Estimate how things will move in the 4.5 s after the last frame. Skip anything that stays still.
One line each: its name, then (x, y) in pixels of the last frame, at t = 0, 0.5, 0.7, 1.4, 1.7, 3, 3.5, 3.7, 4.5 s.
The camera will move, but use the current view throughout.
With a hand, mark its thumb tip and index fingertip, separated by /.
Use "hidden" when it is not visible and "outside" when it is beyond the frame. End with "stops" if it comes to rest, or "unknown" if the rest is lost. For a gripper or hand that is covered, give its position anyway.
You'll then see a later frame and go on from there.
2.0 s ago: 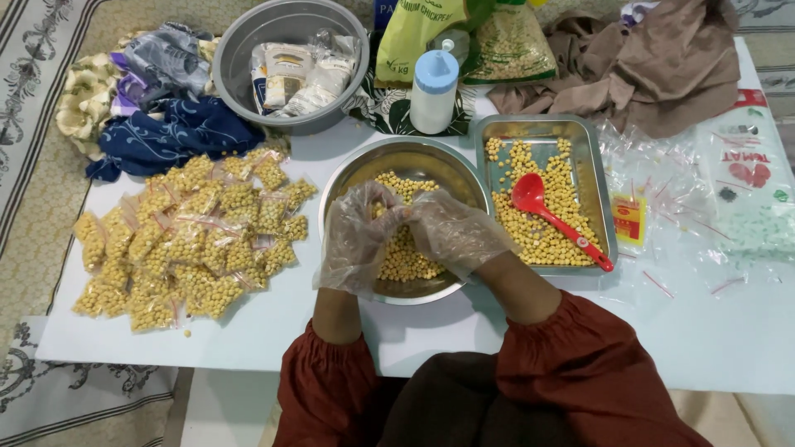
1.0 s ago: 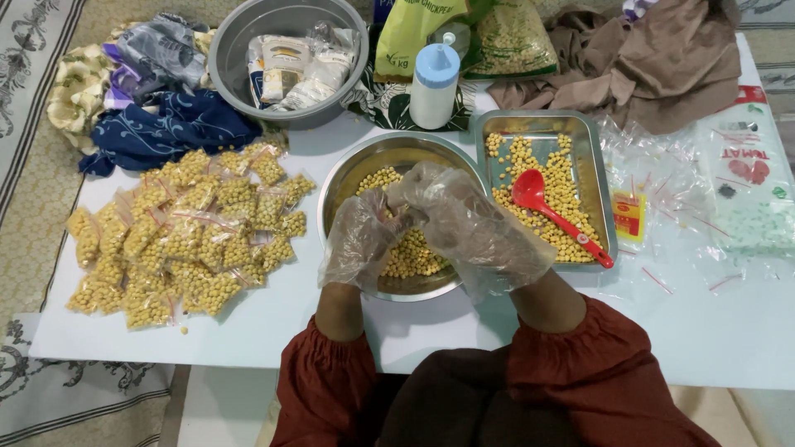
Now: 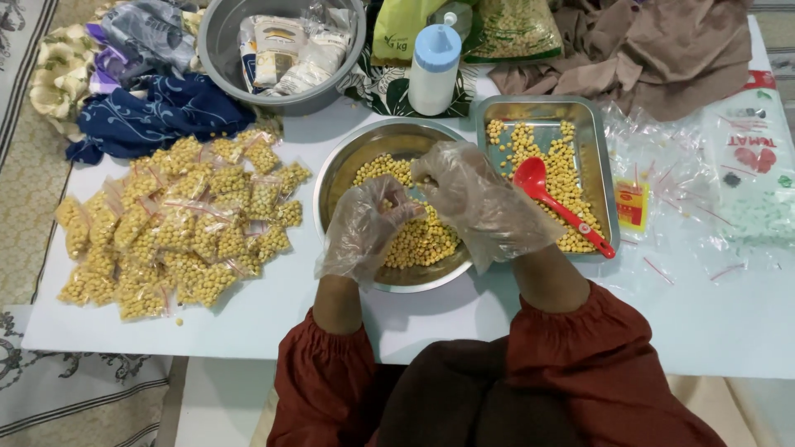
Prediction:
small clear zip bag of chickpeas: (390, 204) (377, 196) (380, 201) (394, 212) (401, 207) (388, 191) (365, 187) (384, 201) (358, 185)
left hand: (418, 198)/(401, 198) (413, 200)/(382, 202) (410, 204)/(383, 207) (445, 239)/(442, 202) (440, 236)/(431, 218) (409, 196)/(411, 177) (404, 181)/(378, 173) (420, 206)/(400, 209) (384, 164)/(365, 165)
right hand: (442, 213)/(445, 154) (435, 205)/(427, 185) (430, 208)/(429, 176) (421, 208)/(404, 181) (410, 194)/(412, 184) (427, 215)/(422, 181) (463, 242)/(430, 169) (438, 190)/(431, 181) (399, 199)/(389, 197)

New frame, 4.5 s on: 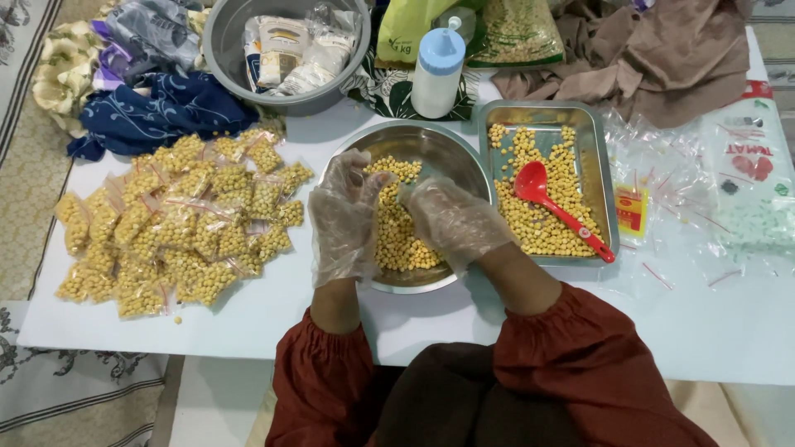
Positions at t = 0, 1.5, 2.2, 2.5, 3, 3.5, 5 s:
small clear zip bag of chickpeas: (363, 184) (401, 215) (371, 197) (401, 209) (365, 183) (400, 208) (414, 203)
left hand: (389, 163)/(370, 164) (418, 217)/(421, 213) (410, 194)/(389, 194) (429, 226)/(417, 206) (395, 179)/(370, 182) (433, 226)/(422, 210) (409, 184)/(415, 180)
right hand: (401, 199)/(391, 197) (429, 217)/(416, 176) (437, 190)/(419, 173) (455, 188)/(442, 177) (427, 214)/(433, 211) (441, 211)/(423, 187) (424, 177)/(414, 178)

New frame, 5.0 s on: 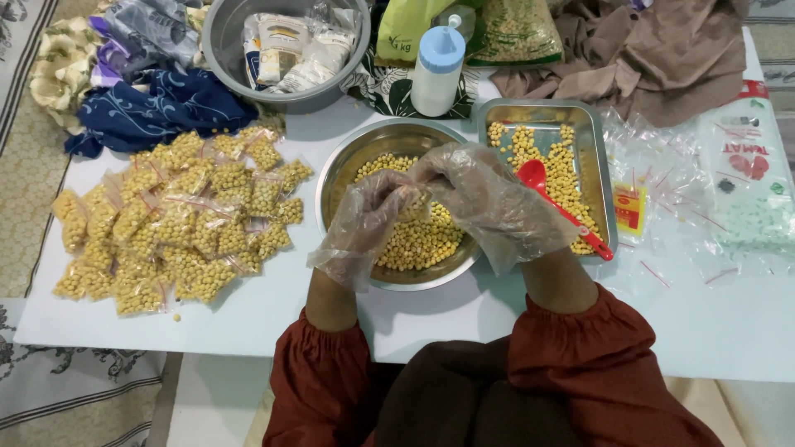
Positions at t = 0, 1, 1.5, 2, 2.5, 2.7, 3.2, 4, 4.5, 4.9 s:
small clear zip bag of chickpeas: (414, 202) (407, 197) (404, 198) (410, 199) (411, 196) (409, 196) (405, 200) (123, 169) hidden hidden
left hand: (409, 184)/(415, 179) (399, 176)/(403, 180) (431, 202)/(420, 183) (433, 209)/(424, 192) (428, 204)/(421, 185) (426, 204)/(420, 187) (407, 209)/(401, 191) (101, 187)/(95, 177) (144, 214)/(133, 202) (381, 223)/(383, 216)
right hand: (424, 177)/(414, 177) (409, 178)/(406, 187) (408, 176)/(405, 177) (412, 177)/(409, 185) (420, 178)/(412, 182) (413, 179)/(409, 184) (417, 183)/(416, 179) (197, 161)/(193, 164) (270, 157)/(266, 152) (390, 206)/(390, 202)

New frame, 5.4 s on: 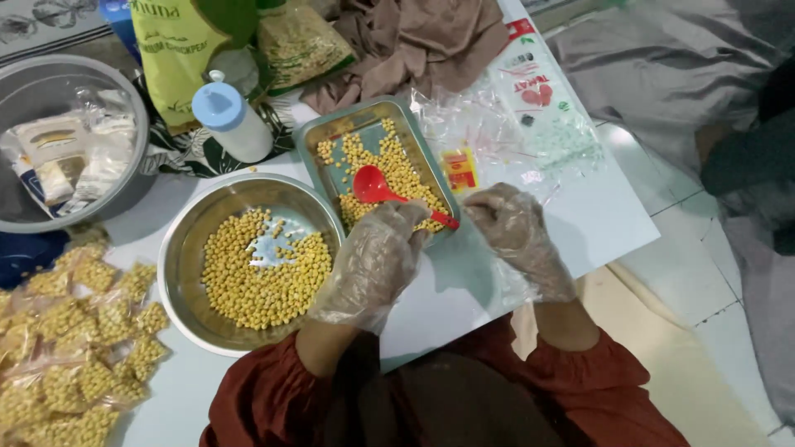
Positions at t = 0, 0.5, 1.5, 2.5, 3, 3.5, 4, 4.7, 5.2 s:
empty clear zip bag: hidden (489, 114) (478, 143) (218, 269) (213, 250) (241, 252) (248, 238) (234, 223) (223, 231)
left hand: (431, 233)/(429, 217) (489, 132)/(483, 128) (481, 144)/(470, 131) (233, 263)/(220, 271) (239, 253)/(230, 249) (257, 252)/(242, 262) (221, 243)/(208, 250) (231, 251)/(235, 247) (239, 250)/(244, 252)
right hand: (465, 208)/(463, 204) (533, 137)/(534, 132) (511, 156)/(515, 150) (198, 259)/(175, 250) (208, 264)/(186, 253) (243, 251)/(234, 245) (271, 233)/(267, 227) (260, 251)/(252, 248) (244, 251)/(255, 236)

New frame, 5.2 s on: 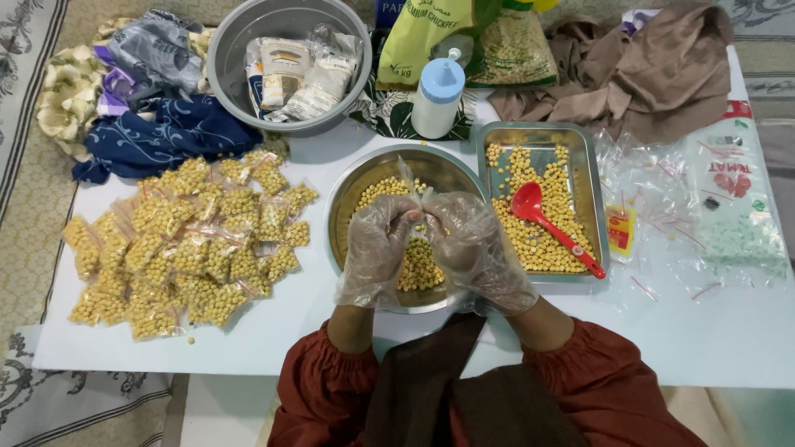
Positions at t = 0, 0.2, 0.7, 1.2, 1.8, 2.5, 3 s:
empty clear zip bag: (411, 184) (408, 186) (418, 194) (420, 190) (420, 194) (418, 193) (427, 204)
right hand: (415, 208)/(430, 200) (417, 212)/(426, 205) (432, 217)/(430, 215) (437, 205)/(433, 199) (434, 209)/(425, 210) (431, 213)/(429, 207) (439, 211)/(438, 212)

